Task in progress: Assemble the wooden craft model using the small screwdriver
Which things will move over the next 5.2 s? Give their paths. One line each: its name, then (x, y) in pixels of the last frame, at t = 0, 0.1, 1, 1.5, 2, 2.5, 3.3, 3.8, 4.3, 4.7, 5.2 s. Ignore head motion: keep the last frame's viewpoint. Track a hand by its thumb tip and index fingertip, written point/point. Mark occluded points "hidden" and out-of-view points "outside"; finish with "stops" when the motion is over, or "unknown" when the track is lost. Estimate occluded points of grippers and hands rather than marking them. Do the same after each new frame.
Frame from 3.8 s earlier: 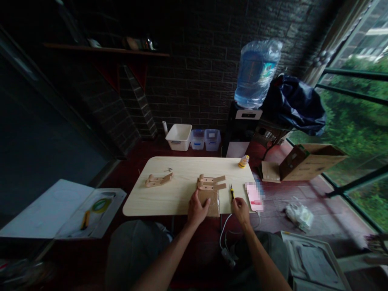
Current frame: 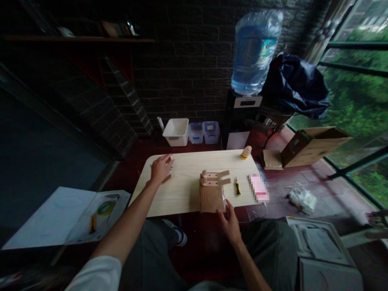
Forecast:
curved wooden hook piece: (165, 167) (169, 165) (217, 203) (222, 206) (218, 201) (217, 193) (215, 184) (216, 191) stops
left hand: (173, 161)/(174, 155) (183, 165)/(184, 158) (238, 220)/(241, 211) (203, 200)/(203, 201) (206, 204)/(207, 198) (205, 196)/(206, 188) (204, 190)/(204, 182) (205, 195)/(205, 186) stops
right hand: (221, 212)/(226, 201) (221, 211)/(229, 200) (228, 213)/(229, 204) (231, 208)/(232, 208) (223, 203)/(224, 202) (227, 194)/(226, 193) (230, 186)/(226, 185) (232, 191)/(226, 194) (228, 192)/(226, 196) stops

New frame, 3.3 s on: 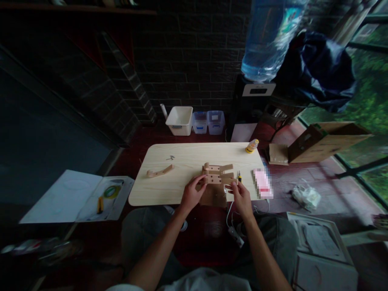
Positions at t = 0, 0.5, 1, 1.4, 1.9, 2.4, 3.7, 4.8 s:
curved wooden hook piece: (218, 179) (218, 187) (218, 187) (218, 188) (219, 188) (218, 188) (219, 187) (219, 185)
right hand: (234, 184)/(229, 181) (235, 188)/(229, 190) (231, 189)/(228, 192) (231, 189)/(227, 192) (231, 191)/(228, 192) (231, 189)/(228, 192) (232, 190)/(228, 192) (236, 186)/(229, 187)

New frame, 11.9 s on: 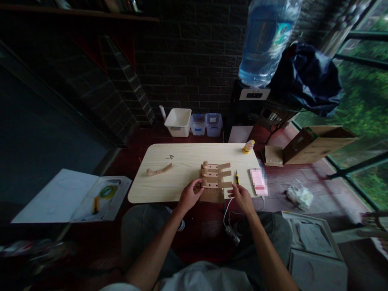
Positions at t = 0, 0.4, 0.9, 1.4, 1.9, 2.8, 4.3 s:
small metal screw: hidden hidden hidden hidden (169, 149) (218, 186) (229, 180)
left hand: (203, 188)/(202, 181) (189, 176)/(188, 169) (168, 155)/(167, 152) (168, 157)/(170, 157) (170, 152)/(170, 149) (215, 194)/(221, 186) (204, 185)/(203, 177)
right hand: (233, 184)/(230, 188) (235, 184)/(232, 188) (239, 183)/(235, 186) (237, 181)/(233, 184) (237, 184)/(234, 186) (219, 187)/(216, 188) (229, 186)/(228, 181)

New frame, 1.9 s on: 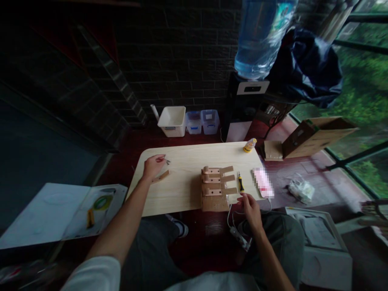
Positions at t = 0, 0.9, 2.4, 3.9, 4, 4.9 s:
small metal screw: (164, 157) (224, 198) (236, 190) (236, 186) (236, 186) (243, 184)
left hand: (165, 160)/(165, 156) (221, 208)/(227, 198) (207, 197)/(205, 188) (208, 193)/(206, 185) (209, 193)/(206, 185) (212, 195)/(208, 186)
right hand: (245, 194)/(240, 195) (226, 201)/(222, 200) (237, 196)/(234, 190) (237, 192)/(235, 187) (237, 192)/(234, 187) (244, 189)/(240, 185)

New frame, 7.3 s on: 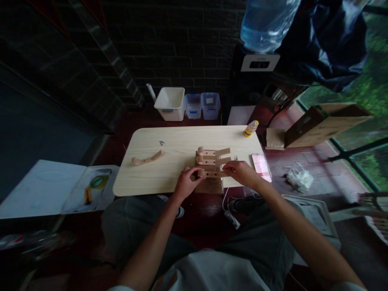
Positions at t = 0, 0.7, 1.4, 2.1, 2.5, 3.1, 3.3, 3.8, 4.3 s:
curved wooden hook piece: (213, 174) (211, 173) (207, 173) (203, 173) stops
small metal screw: (222, 170) (215, 171) (207, 172) (203, 172) stops
right hand: (225, 171)/(222, 172) (218, 173)/(215, 174) (210, 174)/(208, 174) (205, 176)/(202, 176) (205, 176)/(203, 177) (206, 177)/(201, 177) stops

